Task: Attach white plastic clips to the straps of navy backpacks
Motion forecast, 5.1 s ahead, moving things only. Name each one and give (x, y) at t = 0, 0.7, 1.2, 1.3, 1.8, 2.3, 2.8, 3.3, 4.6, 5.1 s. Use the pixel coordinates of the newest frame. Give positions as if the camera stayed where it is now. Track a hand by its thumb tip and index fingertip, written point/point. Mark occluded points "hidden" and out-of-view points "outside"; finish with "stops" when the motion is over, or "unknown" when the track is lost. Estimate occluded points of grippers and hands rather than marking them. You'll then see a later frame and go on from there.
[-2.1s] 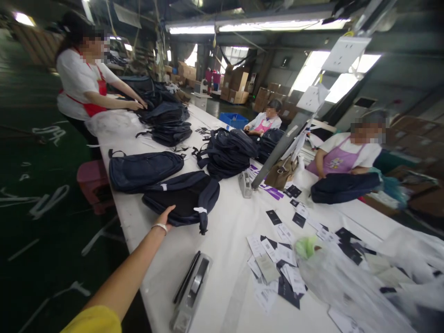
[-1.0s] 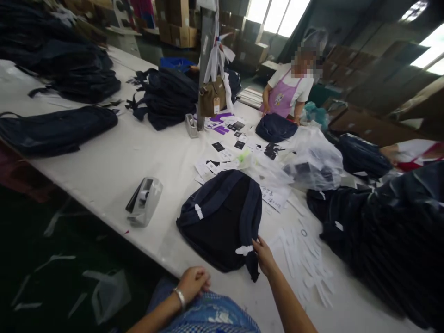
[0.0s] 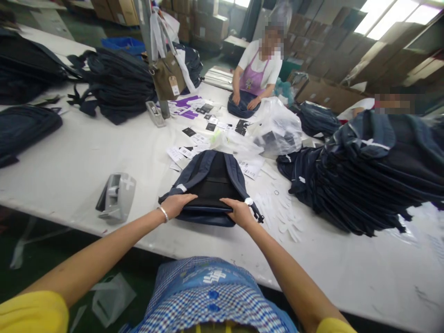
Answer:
navy backpack: (208, 189) (212, 192) (214, 194) (214, 193) (225, 191) (227, 189) (231, 192) (228, 194) (211, 214) (216, 223)
left hand: (186, 208)/(198, 197) (193, 209)/(197, 202) (226, 226)/(231, 213) (238, 227)/(240, 214) (243, 213)/(239, 210) (243, 219)/(244, 208) (245, 215)/(245, 208) (229, 222)/(237, 212) (211, 233)/(227, 228) (212, 237)/(227, 232)
right hand: (227, 211)/(220, 200) (225, 237)/(222, 225) (221, 238)/(221, 228) (220, 237)/(219, 229) (235, 229)/(237, 221) (238, 221)/(241, 215) (245, 220)/(249, 216) (243, 224)/(244, 217) (235, 241)/(247, 232) (248, 242)/(249, 236)

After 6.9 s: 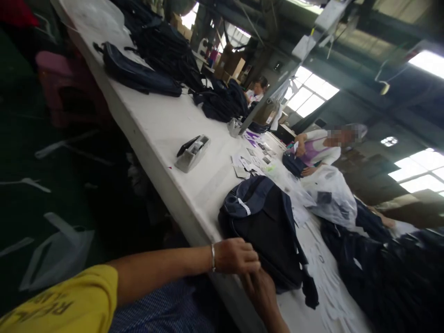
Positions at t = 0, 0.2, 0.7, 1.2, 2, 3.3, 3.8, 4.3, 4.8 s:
navy backpack: (264, 231) (260, 226) (255, 224) (252, 227) (256, 228) (262, 229) (264, 233) (266, 235) (276, 235)
left hand: (254, 263)/(255, 260) (231, 251)/(231, 250) (231, 237)/(240, 236) (230, 247)/(234, 242) (221, 237)/(223, 228) (215, 207)/(215, 200) (207, 217)/(216, 214) (231, 260)/(244, 250) (263, 253)/(267, 245)
right hand: (246, 270)/(243, 259) (252, 263)/(250, 251) (268, 230)/(271, 224) (257, 239)/(257, 231) (238, 254)/(241, 236) (284, 285)/(305, 283) (284, 298)/(308, 298) (279, 314)/(282, 301) (259, 306)/(264, 286)

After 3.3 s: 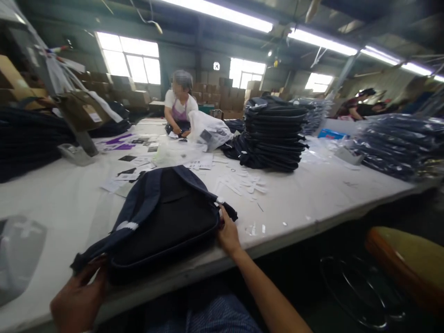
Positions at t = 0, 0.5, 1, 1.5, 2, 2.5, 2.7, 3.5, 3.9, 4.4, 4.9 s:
navy backpack: (163, 220) (167, 221) (167, 222) (173, 212) (174, 217) (169, 218) (171, 217) (175, 220) (176, 221) (174, 225) (173, 223)
left hand: (105, 265)/(105, 257) (110, 283)/(123, 261) (150, 285)/(157, 259) (171, 239)/(176, 225) (172, 235)/(175, 227) (208, 224)/(213, 209) (212, 218)/(209, 215) (222, 219)/(210, 224) (220, 227)/(218, 217) (211, 233)/(213, 218) (209, 225)/(212, 215)
right hand: (213, 224)/(221, 205) (219, 230)/(226, 212) (215, 249)/(210, 241) (202, 267)/(194, 252) (222, 235)/(220, 222) (215, 228)/(222, 212) (217, 228)/(225, 211) (225, 221)/(226, 218) (230, 222)/(227, 226) (234, 224)/(229, 225) (223, 246)/(214, 236)

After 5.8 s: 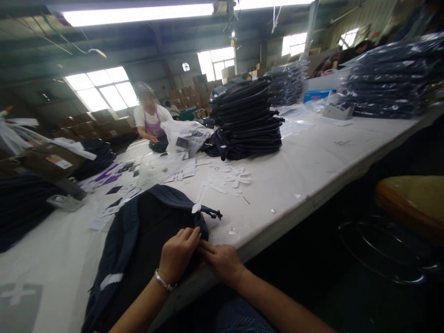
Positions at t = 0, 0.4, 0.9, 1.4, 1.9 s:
navy backpack: (146, 248) (146, 250) (146, 250) (141, 251) (127, 270)
left hand: (197, 238)/(199, 230) (195, 242)/(195, 227) (178, 265)/(180, 245) outside/(157, 310) outside/(112, 331)
right hand: (205, 257)/(193, 248) (211, 251)/(205, 240) (214, 234)/(209, 236) (181, 277)/(168, 255) (155, 277)/(151, 261)

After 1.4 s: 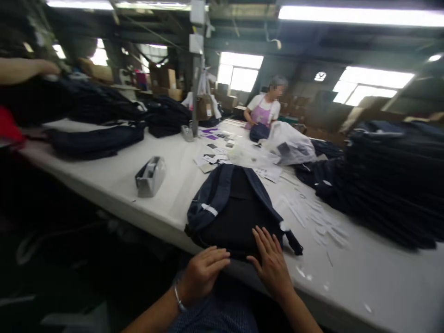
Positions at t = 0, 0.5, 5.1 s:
navy backpack: (234, 209) (225, 213) (225, 186)
left hand: (217, 263)/(230, 258) (193, 247)/(201, 237) (207, 208)/(213, 203)
right hand: (246, 254)/(250, 231) (235, 235)/(234, 222) (240, 214)/(253, 201)

